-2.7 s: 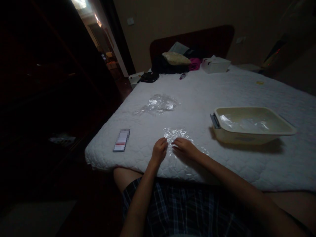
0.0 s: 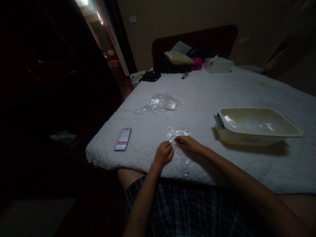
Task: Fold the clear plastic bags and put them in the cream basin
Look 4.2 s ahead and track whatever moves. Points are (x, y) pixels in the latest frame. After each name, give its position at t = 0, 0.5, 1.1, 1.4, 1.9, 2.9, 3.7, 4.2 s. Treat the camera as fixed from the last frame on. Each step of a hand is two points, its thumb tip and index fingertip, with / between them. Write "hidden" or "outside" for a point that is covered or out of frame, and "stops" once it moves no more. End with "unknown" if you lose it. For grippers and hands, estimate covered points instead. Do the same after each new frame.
clear plastic bag: (180, 146) (180, 146) (181, 145) (184, 146) (184, 145) (180, 139) stops
right hand: (179, 143)/(174, 141) (179, 142)/(177, 142) (184, 143)/(179, 140) (185, 171)/(182, 166) (186, 168)/(184, 168) (181, 140)/(179, 140) stops

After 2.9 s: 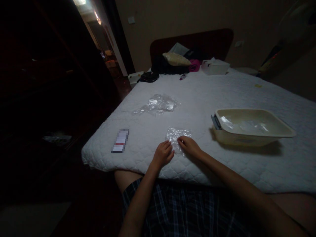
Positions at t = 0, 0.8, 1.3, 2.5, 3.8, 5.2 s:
left hand: (173, 152)/(174, 147) (172, 153)/(176, 148) (171, 152)/(175, 145) (172, 154)/(175, 146) (179, 153)/(181, 148) (178, 151)/(181, 147)
right hand: (179, 141)/(177, 141) (179, 143)/(177, 142) (179, 142)/(177, 142) (192, 158)/(188, 153) (188, 153)/(184, 150) (186, 151)/(183, 148)

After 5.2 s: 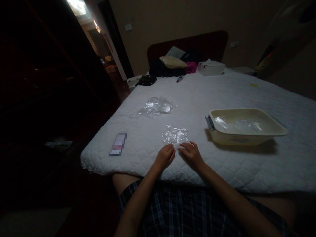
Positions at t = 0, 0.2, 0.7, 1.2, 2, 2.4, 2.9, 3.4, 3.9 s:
right hand: (182, 152)/(178, 150) (183, 151)/(179, 150) (187, 150)/(183, 148) (187, 156)/(181, 150) (186, 155)/(182, 154) (180, 146)/(180, 144) (179, 146)/(178, 145) (179, 146)/(177, 144) (183, 144)/(180, 143)

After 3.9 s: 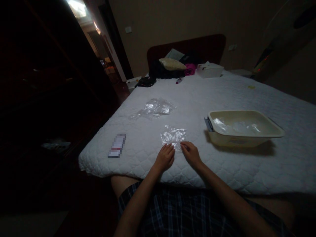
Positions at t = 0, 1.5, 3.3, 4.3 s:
clear plastic bag: (173, 138) (174, 139) (173, 139) (177, 144)
left hand: (173, 156)/(177, 151) (173, 156)/(177, 150) (160, 136)/(159, 137) (162, 137)/(162, 139)
right hand: (182, 146)/(180, 144) (189, 147)/(185, 143) (184, 142)/(182, 140) (187, 138)/(186, 137)

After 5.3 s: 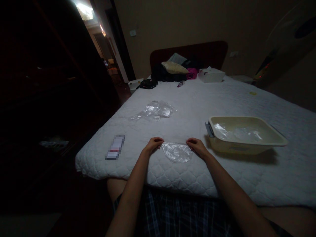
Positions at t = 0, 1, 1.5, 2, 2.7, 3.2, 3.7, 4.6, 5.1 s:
left hand: (164, 142)/(163, 141) (160, 141)/(160, 142) (163, 144)/(163, 146) (164, 147)/(163, 152) (166, 147)/(164, 148) (167, 150)/(164, 148) stops
right hand: (187, 143)/(187, 141) (189, 143)/(187, 142) (188, 144)/(185, 143) (189, 148)/(190, 151) (188, 147)/(188, 149) (188, 149)/(188, 149) (189, 149)/(190, 149) (190, 150)/(190, 144) (189, 148)/(189, 143)

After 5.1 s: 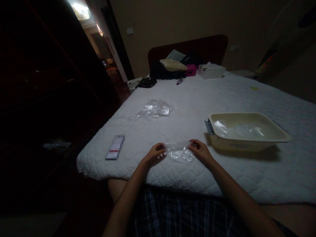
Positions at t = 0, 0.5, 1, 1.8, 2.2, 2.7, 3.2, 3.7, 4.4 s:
left hand: (166, 150)/(166, 147) (168, 148)/(165, 147) (166, 151)/(165, 148) (163, 160)/(168, 157) (160, 158)/(165, 150) (171, 168)/(176, 163) (170, 169)/(177, 162) (169, 152)/(171, 150) (176, 155)/(178, 155)
right hand: (189, 146)/(189, 141) (189, 147)/(189, 142) (193, 150)/(191, 149) (196, 159)/(190, 157) (198, 161)/(190, 159) (197, 151)/(193, 150) (182, 157)/(185, 155) (183, 159)/(187, 157) (185, 155)/(186, 148)

